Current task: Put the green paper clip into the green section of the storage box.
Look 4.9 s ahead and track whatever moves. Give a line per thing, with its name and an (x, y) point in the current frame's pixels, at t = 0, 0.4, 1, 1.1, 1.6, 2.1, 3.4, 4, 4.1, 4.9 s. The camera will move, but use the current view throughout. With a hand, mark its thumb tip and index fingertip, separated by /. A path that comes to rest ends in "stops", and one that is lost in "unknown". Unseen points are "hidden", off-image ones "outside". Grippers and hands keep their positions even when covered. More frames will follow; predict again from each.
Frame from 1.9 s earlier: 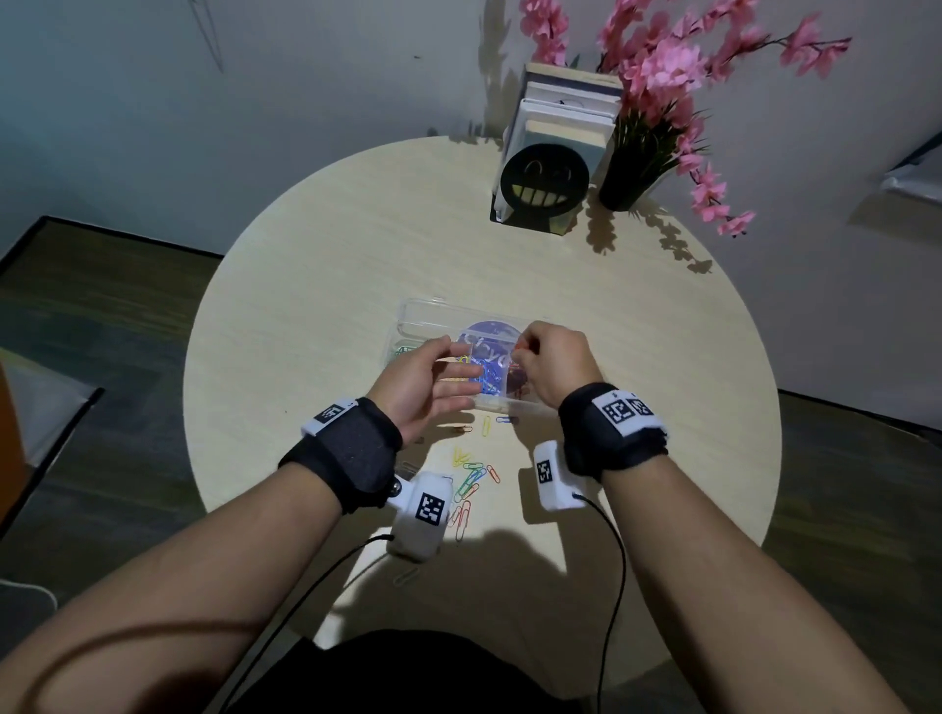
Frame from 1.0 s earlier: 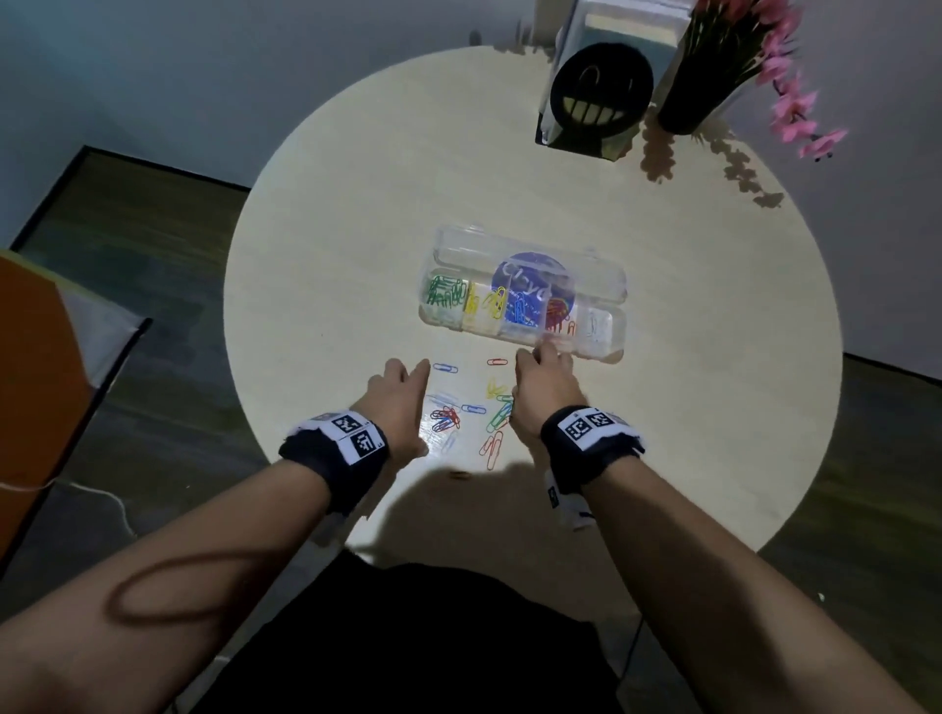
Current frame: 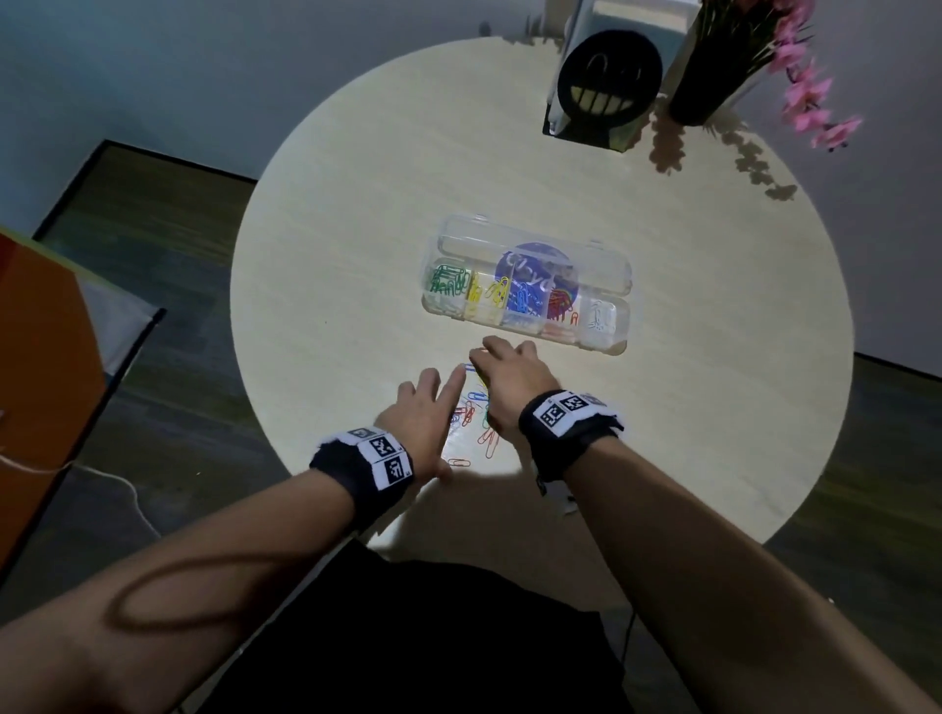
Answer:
bunch of coloured paper clips: (469, 417) (479, 413) (468, 408) (467, 407) (474, 399) (489, 345) (424, 347) (455, 324) (452, 318) (435, 272)
green paper clip: hidden hidden hidden hidden hidden (484, 417) (478, 403) (470, 320) (461, 318) (462, 295)
left hand: (450, 480)/(461, 371) (462, 441)/(452, 366) (457, 402)/(466, 352) (458, 404)/(467, 358) (441, 376)/(459, 365) (476, 333)/(500, 351) (425, 321)/(465, 335) (482, 310)/(506, 312) (483, 302)/(510, 299) (471, 277)/(494, 272)
right hand: (504, 396)/(472, 352) (498, 452)/(503, 375) (478, 421)/(464, 393) (478, 417)/(466, 396) (493, 404)/(476, 399) (494, 370)/(480, 361) (503, 395)/(487, 388) (474, 332)/(468, 325) (467, 329)/(453, 317) (476, 303)/(445, 285)

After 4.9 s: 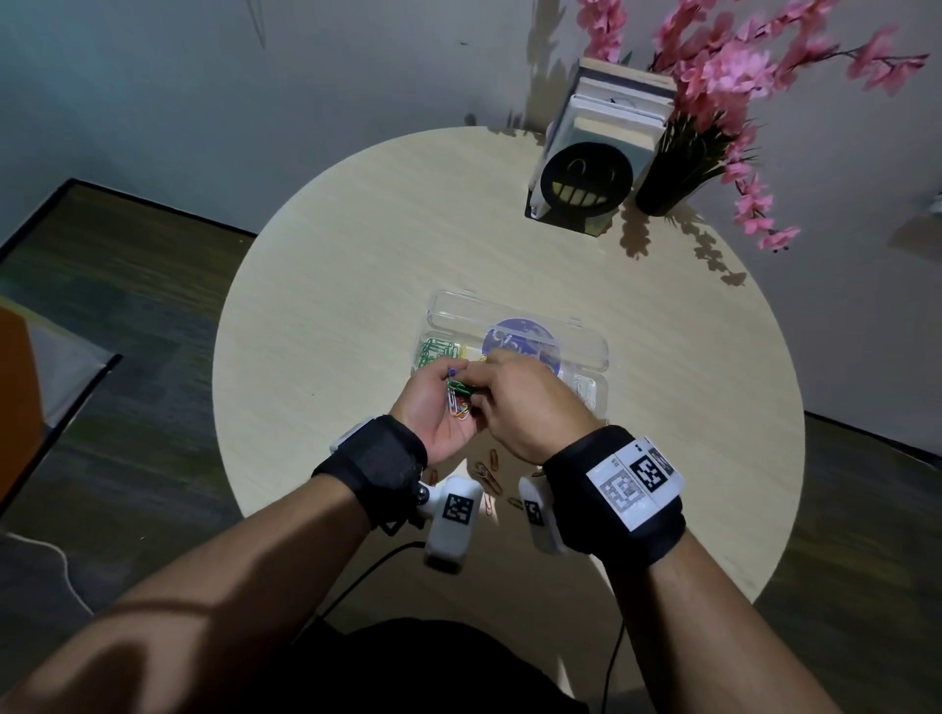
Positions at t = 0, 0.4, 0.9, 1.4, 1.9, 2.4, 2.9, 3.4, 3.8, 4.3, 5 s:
bunch of coloured paper clips: (456, 397) (419, 403) (413, 395) (438, 407) (463, 402) (455, 411) (463, 418) (485, 401) (489, 405) (474, 429) (475, 432)
green paper clip: (461, 386) (453, 344) hidden hidden hidden hidden hidden hidden hidden hidden hidden
white paper clip: hidden hidden hidden hidden hidden hidden (486, 381) (590, 381) hidden hidden hidden
left hand: (467, 365)/(493, 367) (416, 375)/(457, 376) (406, 365)/(443, 366) (446, 372)/(482, 378) (460, 374)/(501, 379) (454, 362)/(501, 386) (469, 373)/(506, 390) (479, 369)/(526, 385) (469, 350)/(531, 387) (453, 351)/(528, 389) (457, 352)/(534, 401)
right hand: (475, 394)/(444, 374) (467, 345)/(465, 346) (433, 354)/(430, 352) (458, 410)/(458, 410) (496, 387)/(488, 392) (471, 391)/(461, 387) (476, 384)/(478, 388) (602, 384)/(592, 382) (555, 362)/(550, 358) (479, 408)/(470, 409) (479, 408)/(476, 409)

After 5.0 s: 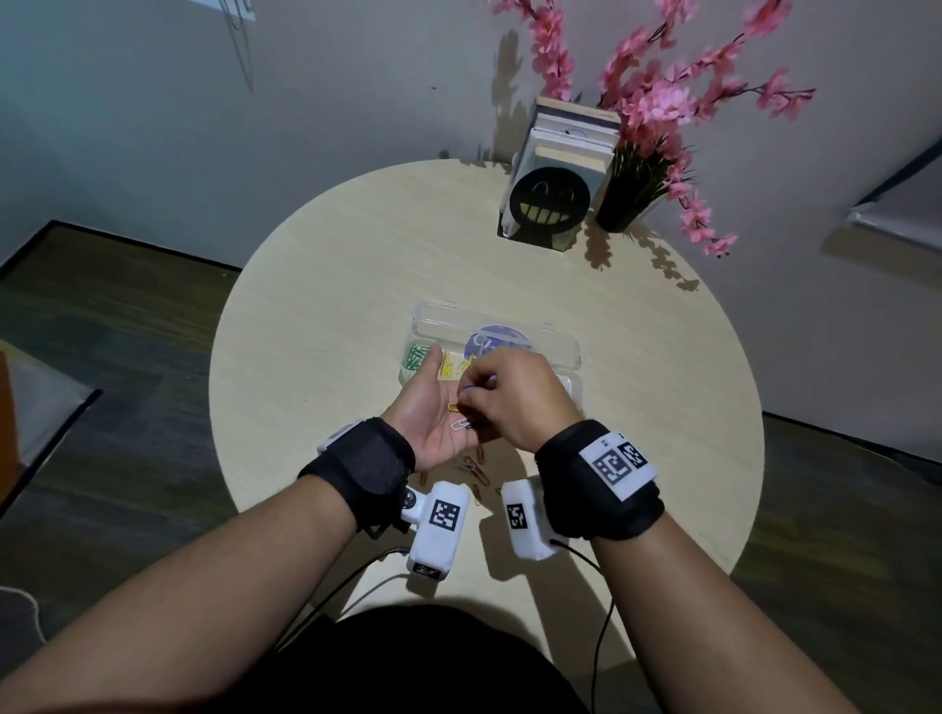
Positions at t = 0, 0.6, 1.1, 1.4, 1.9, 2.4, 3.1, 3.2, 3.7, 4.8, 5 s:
bunch of coloured paper clips: (461, 415) (471, 401) (464, 406) (464, 398) (471, 390) (439, 385) (453, 382) (453, 389) (485, 414) (469, 392) (457, 387)
left hand: (442, 344)/(512, 385) (474, 367)/(499, 380) (473, 390)/(499, 377) (469, 377)/(498, 371) (481, 366)/(485, 370) (447, 365)/(459, 364) (437, 346)/(480, 358) (442, 347)/(486, 363) (476, 368)/(520, 391) (464, 357)/(504, 373) (457, 355)/(488, 370)
right hand: (464, 390)/(461, 391) (495, 379)/(485, 381) (488, 388)/(484, 386) (491, 377)/(488, 388) (494, 371)/(495, 377) (516, 355)/(514, 352) (486, 362)/(482, 358) (472, 375)/(467, 363) (510, 386)/(513, 382) (548, 347)/(548, 351) (543, 346)/(542, 348)

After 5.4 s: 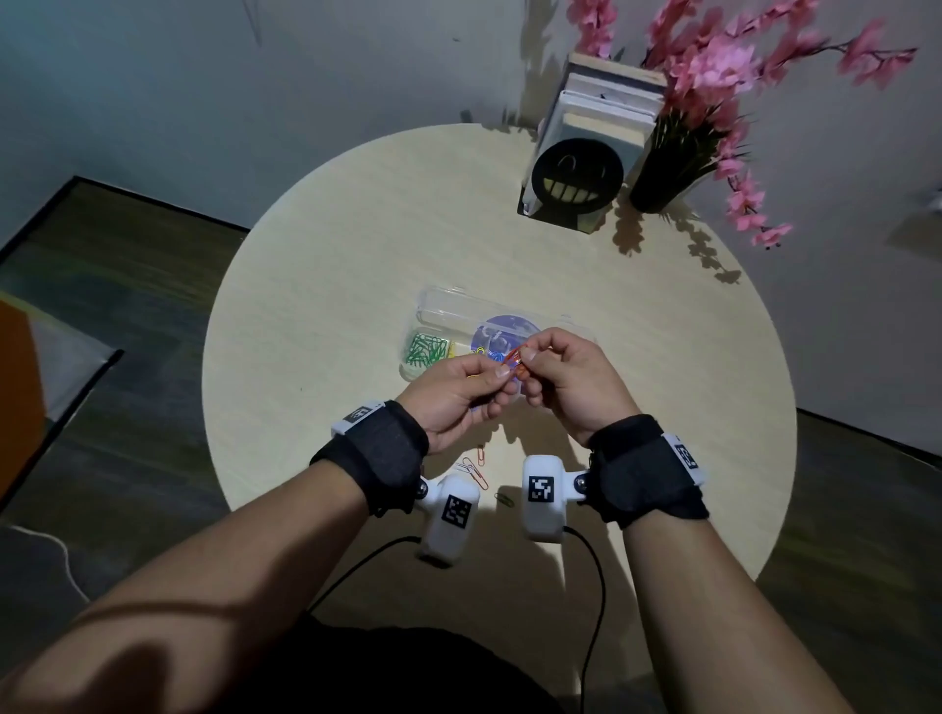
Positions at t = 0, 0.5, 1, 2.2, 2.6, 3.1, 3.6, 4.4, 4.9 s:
small bunch of red paper clips: (515, 361) (540, 360) hidden hidden hidden hidden hidden hidden hidden
left hand: (505, 373)/(509, 377) (474, 364)/(487, 367) (474, 385)/(482, 383) (457, 365)/(495, 375) (465, 362)/(503, 372) (470, 358)/(495, 367) (451, 348)/(499, 361) (477, 368)/(503, 374) (453, 344)/(495, 359)
right hand: (521, 354)/(522, 356) (550, 350)/(545, 360) (471, 375)/(476, 376) (477, 401)/(459, 392) (496, 393)/(485, 387) (493, 396)/(479, 391) (472, 394)/(458, 379) (526, 379)/(518, 371) (598, 383)/(584, 376)

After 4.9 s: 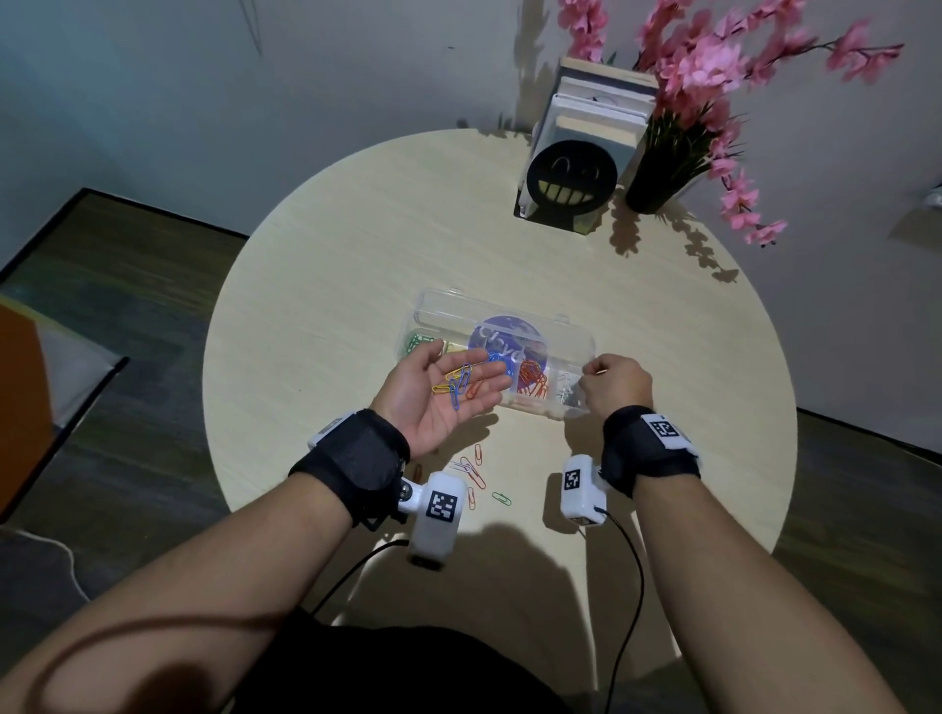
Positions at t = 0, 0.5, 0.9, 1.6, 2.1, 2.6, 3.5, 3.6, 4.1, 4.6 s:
bunch of coloured paper clips: (459, 386) (466, 389) (467, 396) (458, 392) (453, 388) (444, 369) (433, 381) (428, 382) hidden hidden
left hand: (447, 343)/(489, 357) (456, 340)/(501, 357) (458, 343)/(501, 370) (449, 344)/(495, 370) (433, 344)/(486, 358) (417, 337)/(468, 349) (399, 325)/(467, 348) (397, 325)/(468, 351) (381, 327)/(443, 350) (372, 332)/(421, 352)
right hand: (594, 381)/(580, 375) (484, 376)/(475, 359) (494, 391)/(483, 383) (490, 381)/(477, 379) (458, 394)/(463, 367) (472, 369)/(472, 361) (448, 374)/(438, 369) (439, 375)/(433, 371) (438, 364)/(440, 367) (434, 376)/(432, 372)

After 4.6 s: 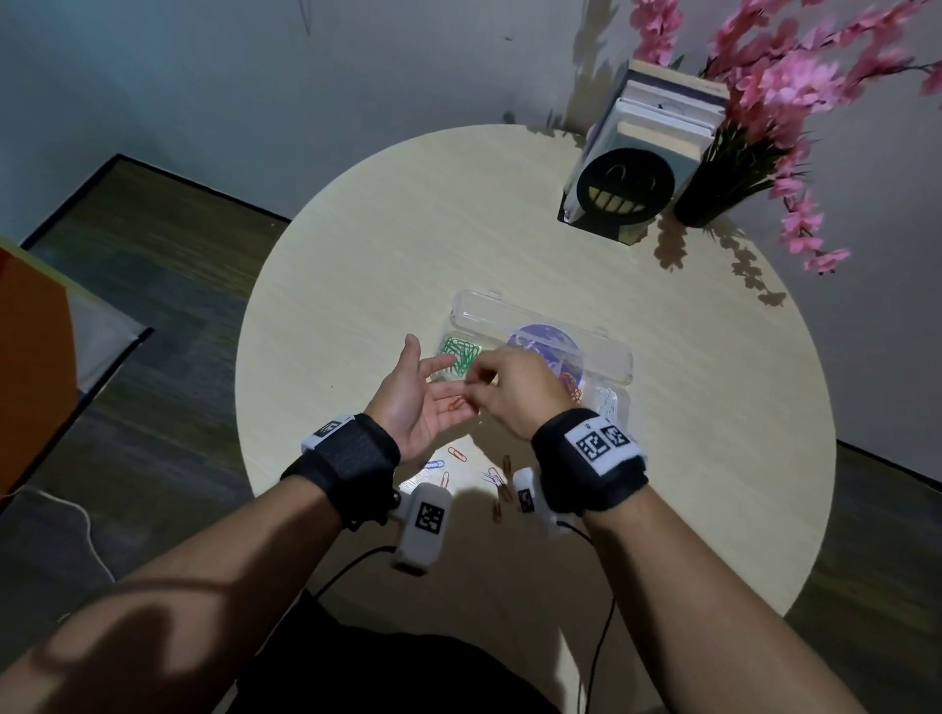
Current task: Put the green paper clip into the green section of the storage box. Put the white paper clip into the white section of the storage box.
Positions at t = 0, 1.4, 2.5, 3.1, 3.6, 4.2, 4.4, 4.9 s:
red paper clip: hidden (505, 490) (453, 490) (458, 493) (458, 493) (470, 502) (473, 485) (486, 489)
left hand: (412, 337)/(458, 359) (411, 465)/(415, 462) (417, 474)/(441, 443) (440, 458)/(456, 455) (479, 439)/(484, 464) (469, 500)/(469, 460) (468, 486)/(466, 469) (474, 480)/(466, 472)
right hand: (473, 387)/(471, 382) (544, 515)/(542, 508) (475, 484)/(455, 470) (507, 483)/(491, 482) (564, 481)/(565, 472) (503, 510)/(503, 466) (499, 513)/(496, 484) (511, 493)/(503, 488)

